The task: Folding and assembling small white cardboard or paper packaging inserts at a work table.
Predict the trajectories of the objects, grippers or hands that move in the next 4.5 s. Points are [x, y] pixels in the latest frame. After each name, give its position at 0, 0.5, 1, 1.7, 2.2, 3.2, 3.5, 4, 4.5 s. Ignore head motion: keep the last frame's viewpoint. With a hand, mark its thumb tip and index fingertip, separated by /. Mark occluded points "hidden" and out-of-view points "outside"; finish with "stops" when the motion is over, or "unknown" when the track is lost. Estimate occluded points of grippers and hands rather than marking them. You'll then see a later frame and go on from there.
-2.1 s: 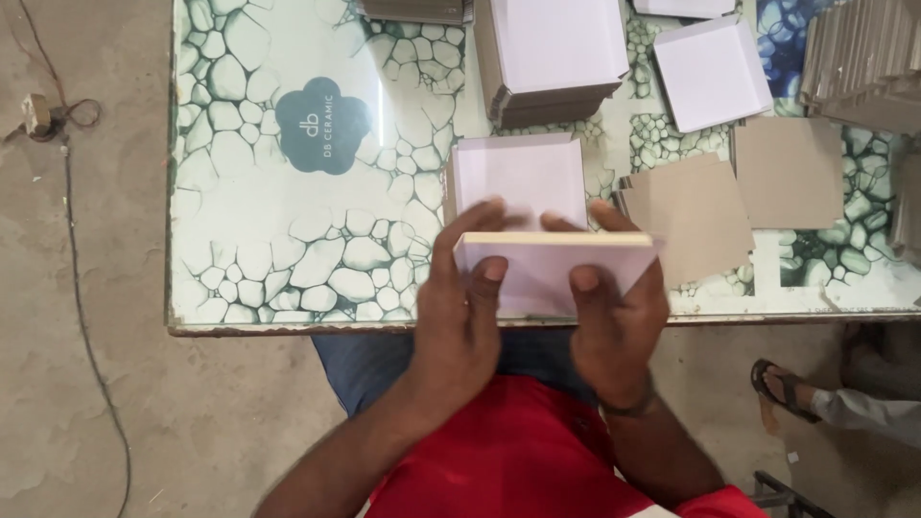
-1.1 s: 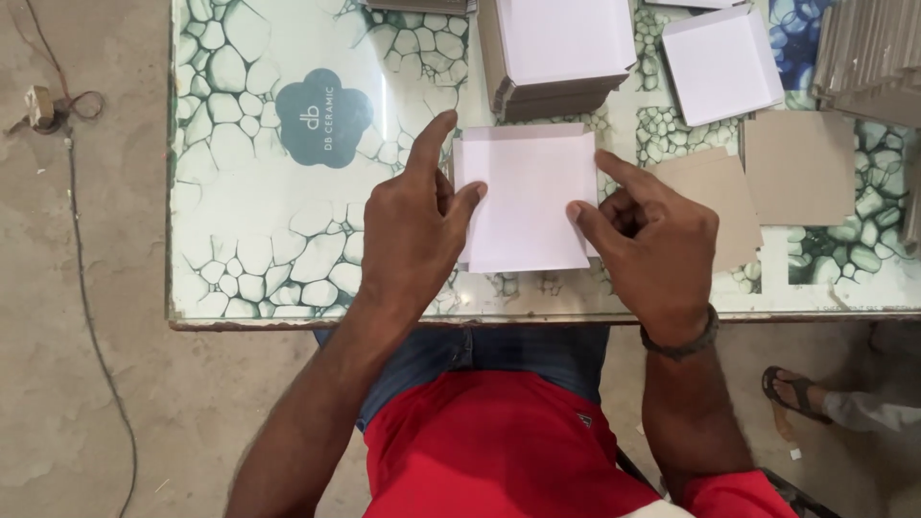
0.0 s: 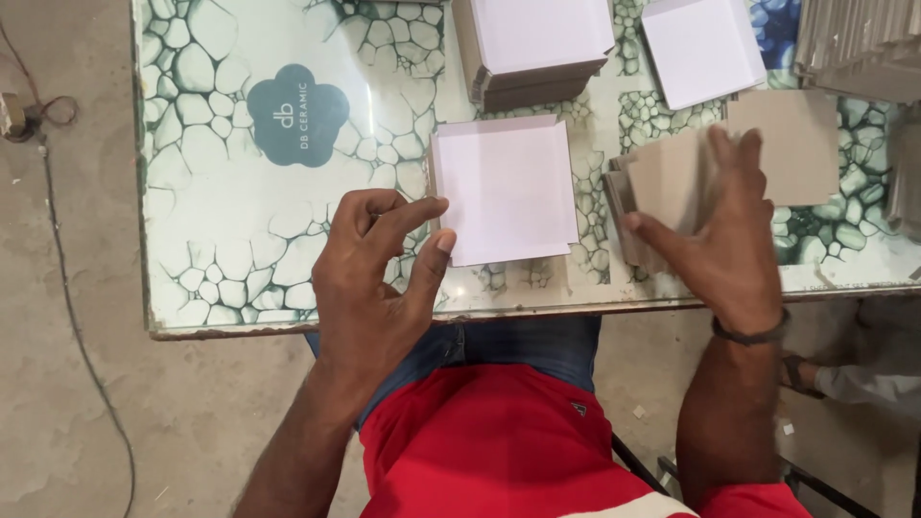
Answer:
white and brown cardboard insert: [679, 190] [526, 252] [533, 257] [542, 273] [556, 262] [503, 186] [485, 168] stops
white and brown cardboard insert: hidden [683, 200] [683, 200] [683, 200] [683, 200] [683, 200] [669, 191] [715, 181] [517, 243]
left hand: [451, 233]/[440, 201] [480, 239]/[485, 210] [483, 245]/[502, 224] [492, 244]/[498, 196] [492, 258]/[504, 227] [491, 213]/[473, 166] [455, 232]/[438, 198] [467, 265]/[453, 218] [473, 253]/[455, 187]
right hand: [626, 221]/[718, 127] [604, 252]/[619, 201] [601, 254]/[576, 213] [596, 249]/[604, 193] [602, 262]/[596, 227] [543, 216]/[554, 171] [634, 199]/[700, 131] [629, 246]/[708, 127] [575, 233]/[606, 164]

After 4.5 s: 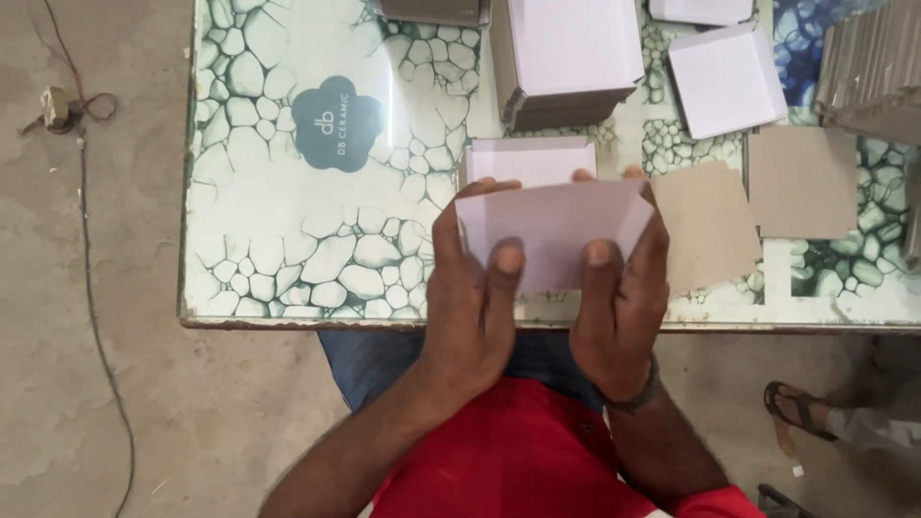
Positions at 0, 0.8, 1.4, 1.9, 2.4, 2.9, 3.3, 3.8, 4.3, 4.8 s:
white and brown cardboard insert: [554, 237] [566, 252] [587, 247] [581, 269] [553, 212] [552, 190] stops
white and brown cardboard insert: [705, 223] [705, 223] [705, 223] [705, 223] [705, 223] [705, 223] [699, 222] [606, 308] [608, 312] [593, 316]
left hand: [505, 249]/[486, 188] [502, 239]/[526, 179] [509, 222]/[488, 145] [504, 251]/[534, 223] [489, 194]/[462, 120] [461, 203]/[441, 160] [464, 214]/[449, 169] [553, 278]/[556, 245] [508, 277]/[547, 245] [514, 244]/[527, 190]
right hand: [600, 238]/[633, 174] [672, 235]/[681, 214] [638, 241]/[683, 185] [623, 273]/[614, 241] [615, 190]/[647, 133] [687, 179]/[714, 143] [641, 241]/[721, 155] [653, 300]/[632, 243] [695, 286]/[629, 221] [655, 243]/[658, 222]

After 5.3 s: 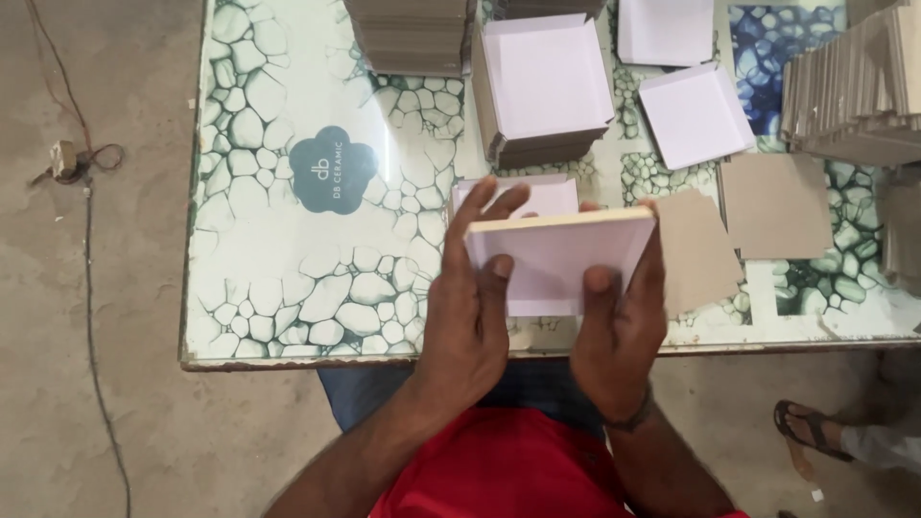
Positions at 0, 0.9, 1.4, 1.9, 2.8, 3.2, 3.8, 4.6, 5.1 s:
white and brown cardboard insert: [558, 262] [529, 224] [506, 220] [503, 197] [503, 197] [503, 197] [503, 197] hidden hidden
white and brown cardboard insert: [695, 248] [695, 248] [695, 248] [655, 241] [527, 240] [535, 260] [553, 296] [534, 220] [508, 229]
left hand: [498, 256]/[487, 186] [474, 205]/[447, 137] [492, 232]/[476, 181] [486, 265]/[472, 218] [496, 235]/[475, 204] [485, 260]/[510, 243] [514, 278]/[538, 261] [492, 223]/[478, 169] [467, 225]/[442, 163]
right hand: [605, 269]/[650, 204] [589, 210]/[613, 161] [554, 230]/[573, 182] [610, 271]/[679, 183] [557, 245]/[560, 208] [603, 276]/[585, 234] [605, 257]/[630, 208] [598, 220]/[626, 152] [559, 232]/[576, 178]

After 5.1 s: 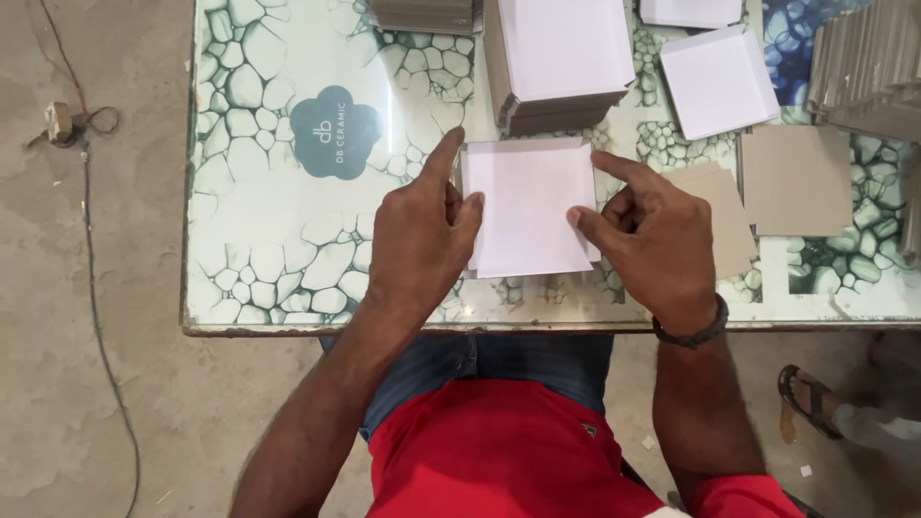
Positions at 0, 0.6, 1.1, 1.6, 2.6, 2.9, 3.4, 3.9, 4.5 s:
white and brown cardboard insert: [528, 207] [515, 161] [515, 161] [515, 161] [515, 161] [515, 161] [515, 161] hidden hidden
white and brown cardboard insert: [717, 209] [675, 213] [732, 183] [543, 219] [588, 228] [589, 247] [567, 232] [530, 217] [525, 183]
left hand: [479, 200]/[454, 132] [477, 218]/[464, 184] [491, 225]/[479, 182] [494, 210]/[501, 189] [487, 241]/[529, 178] [529, 221]/[546, 209] [508, 216]/[528, 185] [473, 190]/[456, 136] [494, 226]/[482, 189]
right hand: [576, 210]/[597, 152] [641, 216]/[707, 143] [675, 236]/[760, 121] [642, 212]/[604, 173] [679, 213]/[683, 191] [656, 236]/[661, 164] [651, 224]/[621, 190] [583, 199]/[601, 149] [654, 200]/[688, 154]

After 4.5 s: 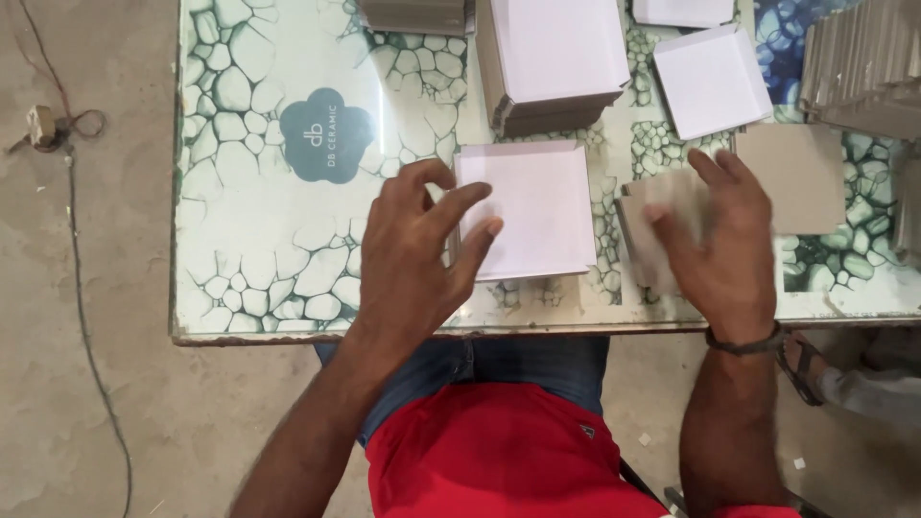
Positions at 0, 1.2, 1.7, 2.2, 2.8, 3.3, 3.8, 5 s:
white and brown cardboard insert: [665, 223] [576, 270] [570, 258] [596, 287] [576, 260] [532, 208] [536, 178] [536, 178]
white and brown cardboard insert: hidden [725, 224] [725, 224] [725, 224] [725, 224] [725, 224] [725, 224] [592, 267]
left hand: [495, 226]/[483, 189] [463, 281]/[512, 190] [474, 267]/[511, 230] [517, 300]/[521, 207] [511, 249]/[500, 184] [475, 195]/[456, 135] [466, 208]/[443, 163] [538, 262]/[514, 196]
right hand: [656, 200]/[690, 154] [663, 285]/[642, 199] [648, 271]/[665, 247] [633, 292]/[650, 209] [624, 234]/[664, 173] [578, 189]/[608, 172] [667, 192]/[714, 155] [611, 265]/[629, 203]

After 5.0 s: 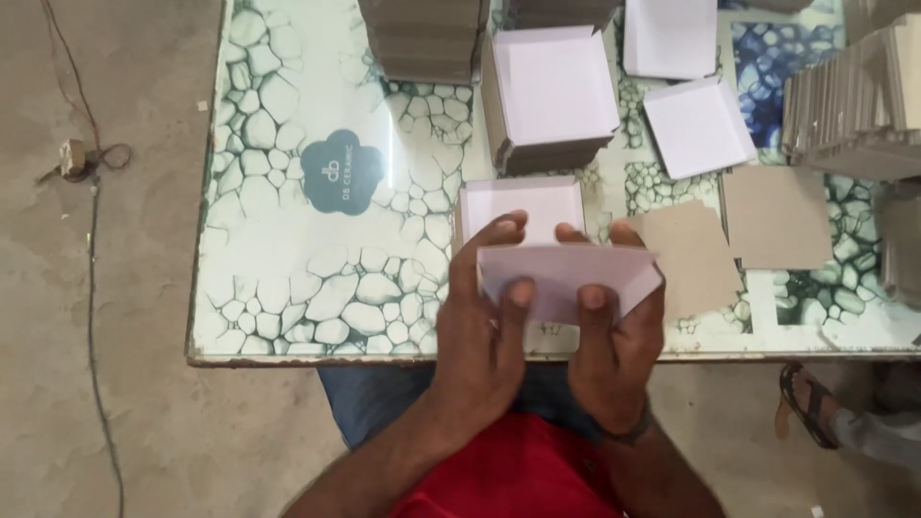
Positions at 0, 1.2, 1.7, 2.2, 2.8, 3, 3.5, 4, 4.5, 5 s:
white and brown cardboard insert: [567, 282] [588, 278] [552, 289] [516, 233] [515, 233] [510, 193] stops
white and brown cardboard insert: [691, 259] [691, 259] [691, 259] [691, 259] [691, 259] [691, 259] [665, 241] [580, 282] [556, 257] [523, 242]
left hand: [524, 282]/[502, 225] [499, 302]/[515, 220] [495, 288]/[488, 227] [465, 222]/[450, 168] [491, 235]/[440, 183] [465, 240]/[418, 181] [485, 275]/[450, 207] [528, 268]/[528, 239] [496, 244]/[517, 213] [496, 237]/[514, 230]
right hand: [593, 286]/[608, 231] [641, 294]/[641, 215] [611, 283]/[641, 223] [563, 230]/[583, 191] [548, 239]/[570, 191] [644, 218]/[664, 185] [621, 271]/[698, 193] [632, 289]/[618, 244] [623, 262]/[600, 250] [594, 243]/[578, 201]

